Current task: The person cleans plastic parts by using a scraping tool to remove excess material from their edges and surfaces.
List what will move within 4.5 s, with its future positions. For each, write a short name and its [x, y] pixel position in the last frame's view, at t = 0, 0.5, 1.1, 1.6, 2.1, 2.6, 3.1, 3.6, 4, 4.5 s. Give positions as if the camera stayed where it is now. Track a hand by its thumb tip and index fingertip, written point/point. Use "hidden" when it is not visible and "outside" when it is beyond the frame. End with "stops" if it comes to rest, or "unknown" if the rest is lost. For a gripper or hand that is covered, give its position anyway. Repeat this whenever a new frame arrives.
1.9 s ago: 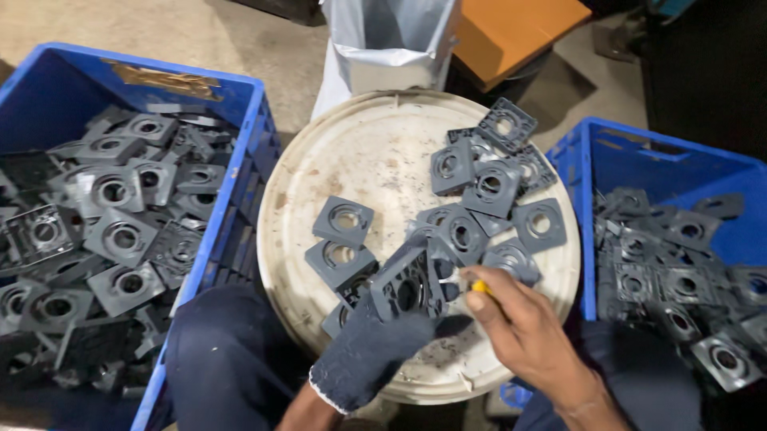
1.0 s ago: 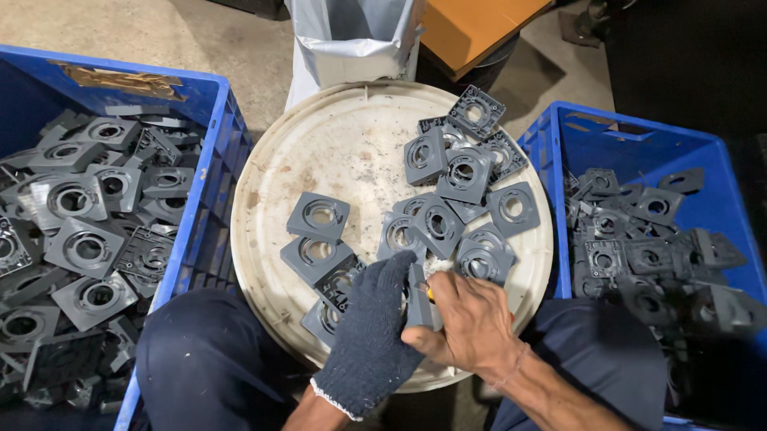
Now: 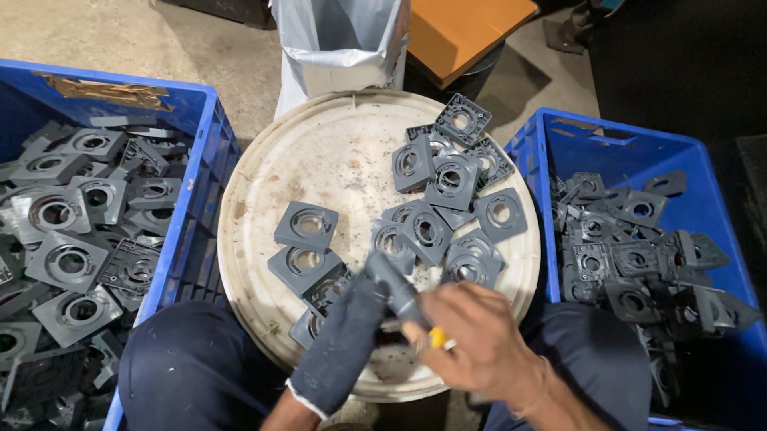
yellow utility knife: [439, 339] [442, 287] [428, 317] [440, 292] [439, 359] [440, 291] [457, 305] [451, 288] [354, 325] [340, 275]
gray square plastic part with hole: [397, 291] [397, 315] [404, 324] [409, 329] [410, 329] [395, 311] [393, 316] [201, 241] hidden hidden
gray square plastic part with hole: [307, 225] [307, 225] [307, 225] [307, 225] [307, 225] [307, 225] [307, 225] [307, 225] [307, 225] [331, 257]
gray square plastic part with hole: [331, 291] [331, 291] [331, 291] [331, 291] [331, 291] [331, 291] [331, 291] [331, 291] [320, 288] [326, 275]
left hand: [383, 292]/[377, 271] [432, 381]/[407, 266] [432, 383]/[401, 270] [412, 373]/[416, 289] [433, 385]/[416, 269] [383, 290]/[370, 249] [375, 287]/[371, 256] [259, 260]/[255, 243] [315, 244]/[306, 225] [481, 328]/[477, 278]
right hand: [409, 330]/[420, 309] [451, 294]/[440, 280] [435, 337]/[429, 321] [447, 296]/[443, 288] [434, 370]/[428, 360] [441, 293]/[435, 305] [414, 363]/[447, 304] [422, 298]/[444, 302] [330, 344]/[332, 334] [333, 292]/[335, 268]

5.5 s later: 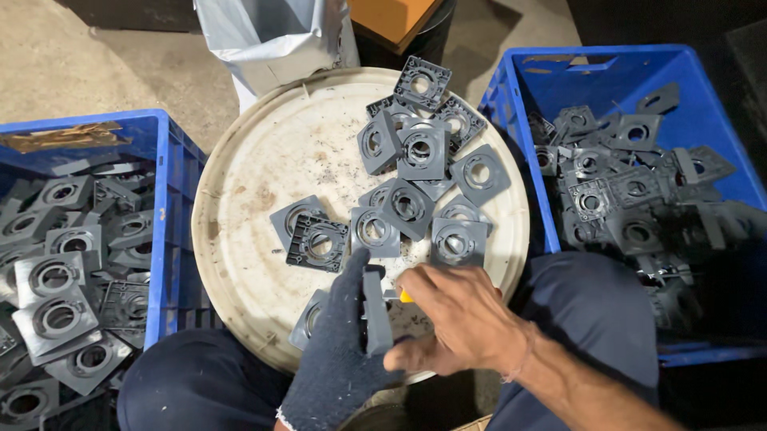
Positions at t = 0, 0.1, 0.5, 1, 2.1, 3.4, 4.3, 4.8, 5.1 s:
yellow utility knife: [407, 295] [404, 302] [411, 315] [449, 294] [415, 303] [422, 308] [426, 266] [437, 277] [422, 301]
gray square plastic part with hole: [376, 311] [384, 314] [387, 302] [394, 289] [395, 317] [397, 320] [376, 287] [379, 295] [351, 288]
left hand: [411, 351]/[364, 253] [410, 351]/[366, 256] [409, 344]/[372, 263] [403, 339]/[351, 255] [434, 379]/[386, 264] [433, 386]/[397, 267] [352, 282]/[350, 244] [354, 283]/[351, 249] [334, 277]/[315, 240]
right hand: [389, 357]/[412, 294] [382, 370]/[412, 296] [380, 344]/[419, 312] [408, 314]/[409, 299] [421, 308]/[420, 299] [421, 319]/[418, 304] [421, 281]/[427, 273] [403, 337]/[425, 272] [400, 315]/[432, 297]

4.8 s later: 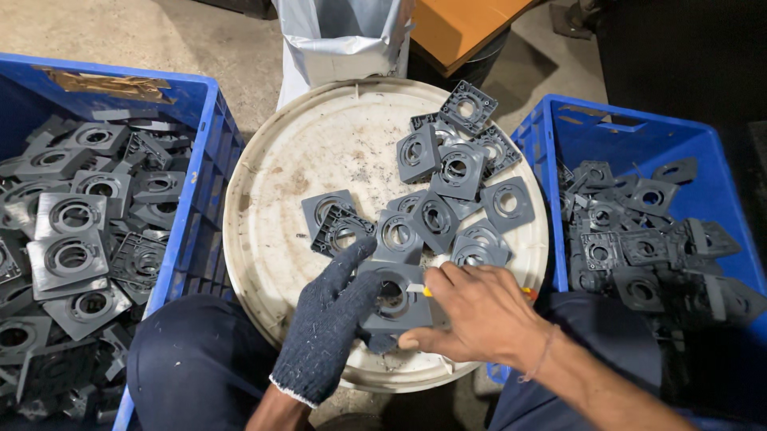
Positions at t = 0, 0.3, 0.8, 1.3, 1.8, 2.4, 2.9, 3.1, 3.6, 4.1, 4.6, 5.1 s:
yellow utility knife: [449, 291] [431, 312] [350, 291] [446, 264] [430, 288] [420, 299] [420, 298] [419, 298] [422, 290] [421, 288] [416, 315] [453, 316]
gray square plastic part with hole: [393, 297] [372, 284] [68, 251] stops
gray square plastic part with hole: [376, 340] [376, 340] [340, 327] [381, 284] [399, 300] [405, 306] [406, 307] [407, 307] [405, 299] [407, 296] [397, 296] [409, 276]
left hand: [373, 279]/[372, 248] [362, 268]/[344, 231] [328, 273]/[299, 226] [404, 327]/[367, 248] [423, 345]/[391, 251] [410, 338]/[393, 262] [419, 335]/[392, 263] [416, 334]/[392, 262] [413, 329]/[387, 255] [419, 335]/[391, 254] [409, 325]/[383, 250] [397, 324]/[366, 259]
right hand: [407, 343]/[438, 285] [408, 321]/[440, 310] [360, 311]/[371, 303] [403, 276]/[413, 258] [409, 321]/[425, 278] [391, 344]/[428, 301] [393, 345]/[426, 302] [395, 344]/[426, 302] [397, 340]/[428, 297] [392, 336]/[425, 293] [390, 325]/[425, 321] [416, 312]/[422, 297]

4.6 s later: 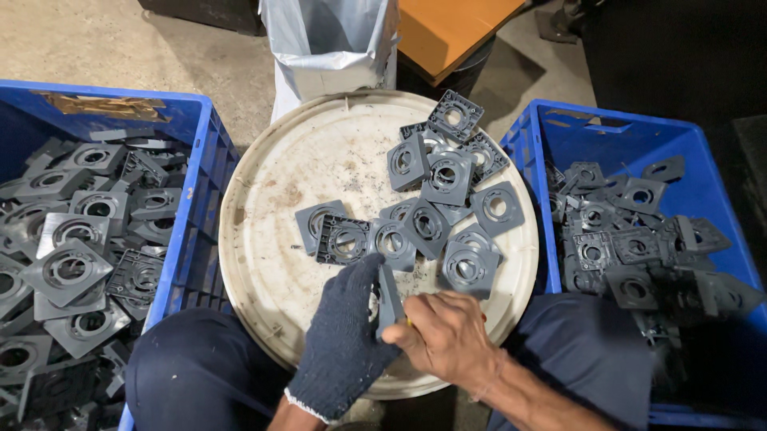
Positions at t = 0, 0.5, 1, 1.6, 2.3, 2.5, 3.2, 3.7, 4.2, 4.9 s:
yellow utility knife: [411, 321] [446, 320] [431, 285] [414, 284] [415, 329] [445, 324] [441, 289] [431, 276] [356, 230] [439, 283]
gray square plastic part with hole: [388, 302] [398, 283] [376, 304] [394, 316] [390, 315] [391, 310] [383, 303] [259, 248] [81, 242] [81, 242]
gray square plastic part with hole: [344, 241] [344, 241] [344, 241] [344, 241] [344, 241] [344, 241] [344, 241] [344, 241] [338, 250] [376, 293]
left hand: [404, 331]/[376, 258] [392, 330]/[361, 267] [413, 353]/[382, 252] [427, 383]/[395, 260] [418, 390]/[387, 261] [411, 349]/[384, 255] [366, 283]/[370, 255] [262, 265]/[271, 231] [290, 256]/[266, 228] [412, 334]/[368, 247]
right hand: [385, 331]/[420, 326] [409, 317]/[415, 302] [439, 291]/[431, 275] [425, 302]/[412, 291] [413, 339]/[408, 329] [415, 316]/[406, 320] [409, 336]/[433, 281] [404, 287]/[431, 287] [359, 244]/[355, 226] [426, 299]/[426, 268]

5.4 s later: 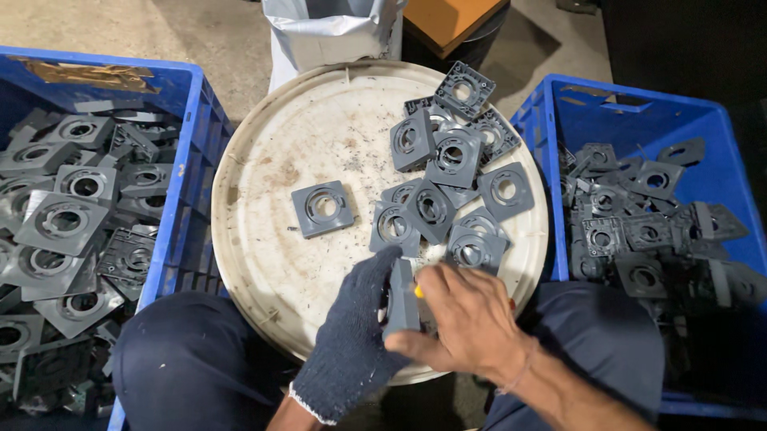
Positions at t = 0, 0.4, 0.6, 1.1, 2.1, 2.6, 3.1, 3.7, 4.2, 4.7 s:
yellow utility knife: [422, 291] [430, 275] [420, 270] [423, 266] [458, 295] [426, 279] [416, 287] [422, 284] [420, 304] [465, 266]
gray square plastic part with hole: [401, 302] [394, 295] [401, 302] [397, 304] [411, 302] [395, 296] [398, 299] [400, 295] [394, 296] [414, 314]
left hand: [416, 331]/[391, 249] [433, 355]/[391, 243] [430, 364]/[395, 246] [432, 387]/[404, 250] [435, 343]/[397, 236] [426, 345]/[390, 246] [418, 342]/[393, 254] [421, 334]/[391, 249] [414, 336]/[387, 252] [398, 318]/[396, 262]
right hand: [392, 343]/[427, 292] [438, 282]/[429, 279] [429, 283]/[424, 279] [438, 271]/[430, 267] [416, 287]/[415, 293] [410, 316]/[423, 271] [394, 338]/[428, 293] [391, 337]/[430, 284] [391, 326]/[429, 307] [421, 288]/[432, 289]

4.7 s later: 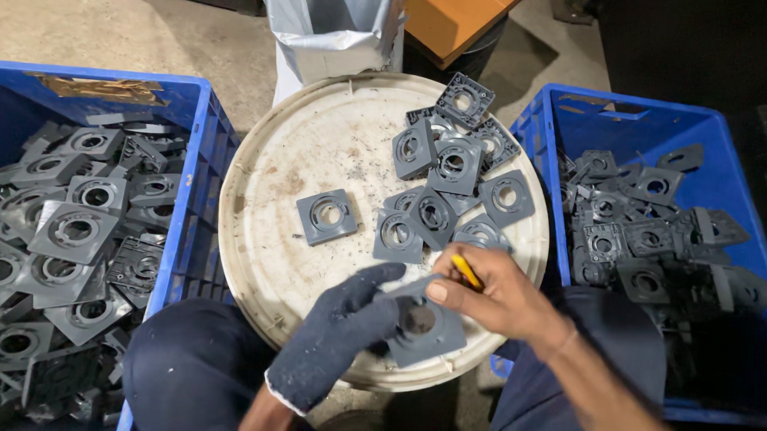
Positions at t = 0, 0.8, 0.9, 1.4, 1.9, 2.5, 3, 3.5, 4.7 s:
yellow utility knife: [467, 272] [444, 289] [442, 291] [447, 261] [438, 259] [426, 279] [414, 305] [416, 284] [441, 294]
gray square plastic part with hole: [418, 318] [386, 286] [385, 287] [82, 193] [63, 241] stops
gray square plastic part with hole: [326, 217] [326, 217] [326, 217] [326, 217] [333, 209] [391, 293] [387, 289] [398, 294] [366, 283]
left hand: [402, 323]/[400, 268] [368, 281]/[364, 252] [367, 282]/[364, 253] [204, 244]/[215, 201] [352, 235]/[327, 177] [408, 333]/[384, 247] [406, 316]/[379, 246] [418, 333]/[388, 254] [386, 316]/[389, 270]
right hand: [425, 293]/[435, 295] [396, 331]/[433, 283] [397, 326]/[432, 286] [438, 271]/[452, 274] [430, 267]/[432, 261] [408, 320]/[425, 276] [382, 319]/[419, 303] [381, 333]/[425, 288] [426, 307]/[414, 274]

